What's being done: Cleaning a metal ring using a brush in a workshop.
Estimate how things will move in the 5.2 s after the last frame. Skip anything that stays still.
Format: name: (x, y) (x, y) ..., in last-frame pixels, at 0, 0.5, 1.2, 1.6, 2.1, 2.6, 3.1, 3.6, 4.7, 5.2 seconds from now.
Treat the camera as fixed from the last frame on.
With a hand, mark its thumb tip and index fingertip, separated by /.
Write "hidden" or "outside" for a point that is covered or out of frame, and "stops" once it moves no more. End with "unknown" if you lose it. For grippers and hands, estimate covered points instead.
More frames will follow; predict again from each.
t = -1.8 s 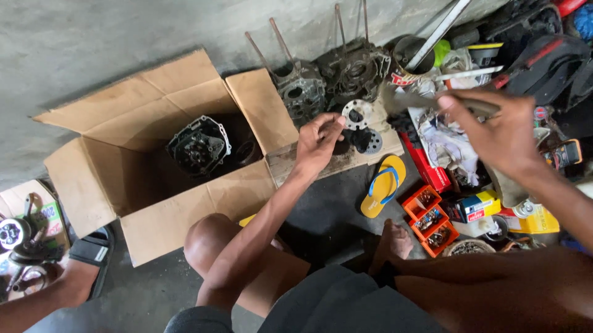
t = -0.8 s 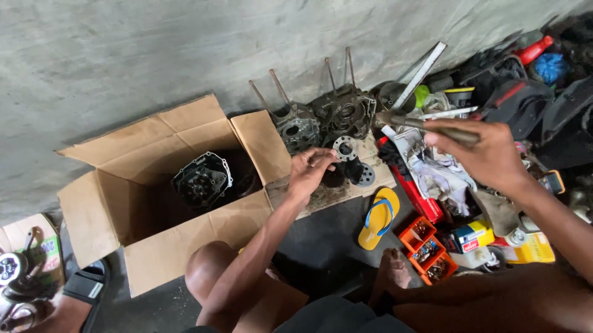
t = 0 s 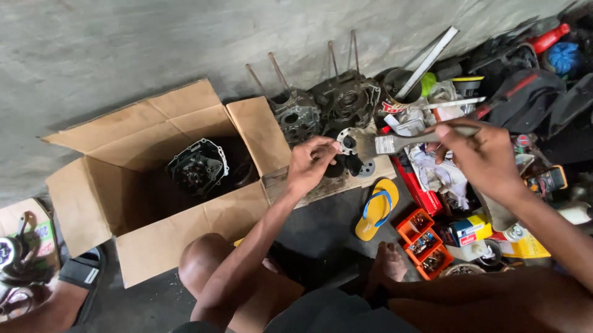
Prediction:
flat paintbrush: (415, 140) (416, 138) (425, 134) (409, 149) (411, 146) (420, 141) (436, 132) (442, 127) (430, 123) (425, 132)
right hand: (440, 131)/(427, 131) (440, 128)/(441, 156) (446, 130)/(438, 126) (431, 141)/(420, 140) (442, 136)/(431, 135) (451, 133)/(440, 135) (471, 122)/(456, 134) (471, 121)/(459, 132) (450, 115)/(439, 135) (461, 117)/(443, 130)

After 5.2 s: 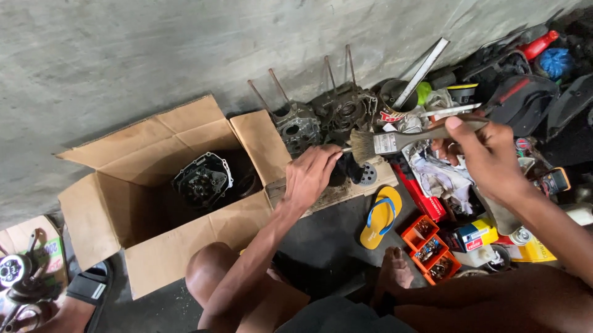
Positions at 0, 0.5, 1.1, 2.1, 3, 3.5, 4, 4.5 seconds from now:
metal ring with holes: (347, 150) (346, 144) (341, 142) (334, 139) (346, 146) (346, 155) (342, 148) (346, 160)
flat paintbrush: (417, 137) (437, 127) (424, 127) (410, 136) (401, 143) (401, 154) (407, 154) (420, 130)
left hand: (337, 154)/(337, 152) (333, 151)/(333, 145) (329, 149)/(326, 143) (326, 149)/(326, 146) (334, 158)/(339, 155) (339, 160)/(343, 159) (332, 156)/(337, 155) (334, 162)/(338, 163)
right hand: (449, 121)/(434, 134) (473, 113)/(456, 128) (447, 118)/(435, 133) (436, 128)/(422, 140) (428, 145)/(414, 134) (429, 152)/(414, 140) (440, 145)/(425, 143) (447, 123)/(438, 133)

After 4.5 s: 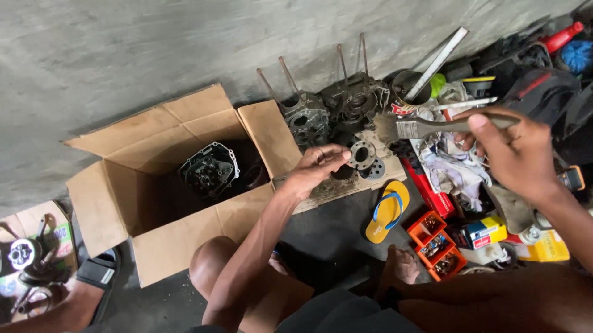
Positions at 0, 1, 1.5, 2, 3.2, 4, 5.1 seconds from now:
metal ring with holes: (361, 154) (359, 142) (354, 141) (366, 148) (366, 149) (357, 136) (352, 132)
flat paintbrush: (443, 126) (450, 124) (430, 128) (424, 127) (432, 133) (444, 119) (437, 126)
left hand: (349, 157)/(352, 158) (343, 152)/(340, 142) (341, 151)/(339, 144) (354, 151)/(353, 145) (354, 154)/(351, 147) (343, 144)/(341, 136) (336, 143)/(333, 133)
right hand: (474, 120)/(462, 130) (478, 117)/(464, 143) (460, 119)/(443, 138) (455, 119)/(441, 133) (461, 124)/(446, 144) (477, 109)/(461, 127) (466, 116)/(450, 121)

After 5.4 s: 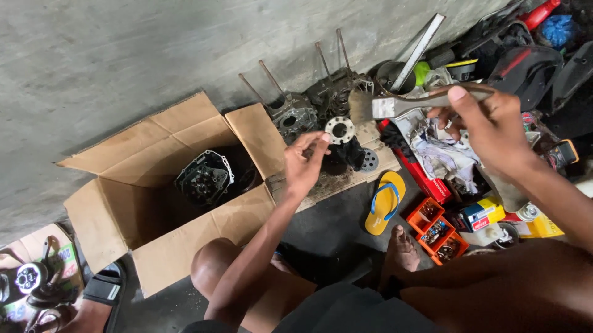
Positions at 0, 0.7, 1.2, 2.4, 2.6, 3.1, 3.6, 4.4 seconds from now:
flat paintbrush: (417, 103) (387, 136) (390, 137) (415, 119) (401, 132) (406, 125) (409, 116) (403, 138)
left hand: (327, 141)/(326, 132) (326, 144)/(329, 142) (325, 144)/(327, 143) (328, 144)/(331, 141) (330, 145)/(329, 140) (333, 143)/(331, 140) (328, 144)/(331, 143) (335, 148)/(337, 142)
right hand: (451, 91)/(433, 106) (412, 135)/(397, 125) (418, 135)/(404, 121) (445, 108)/(433, 110) (425, 117)/(411, 117) (432, 111)/(417, 119) (440, 109)/(425, 110) (427, 130)/(416, 126)

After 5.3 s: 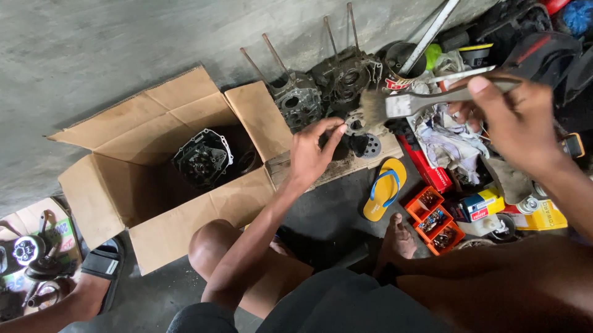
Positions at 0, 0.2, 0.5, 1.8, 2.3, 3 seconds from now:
metal ring with holes: (356, 123) (354, 123) (353, 120) (351, 116) (354, 120) (371, 137)
flat paintbrush: (435, 98) (422, 104) (437, 94) (417, 108) (442, 117) (402, 133)
left hand: (342, 129)/(342, 121) (342, 130)/(342, 122) (341, 128)/(338, 122) (339, 125)/(339, 120) (344, 134)/(345, 131) (358, 145)/(360, 143)
right hand: (472, 83)/(456, 103) (458, 87)/(445, 107) (475, 76)/(456, 100) (449, 93)/(437, 113) (461, 90)/(461, 116) (387, 145)/(388, 138)

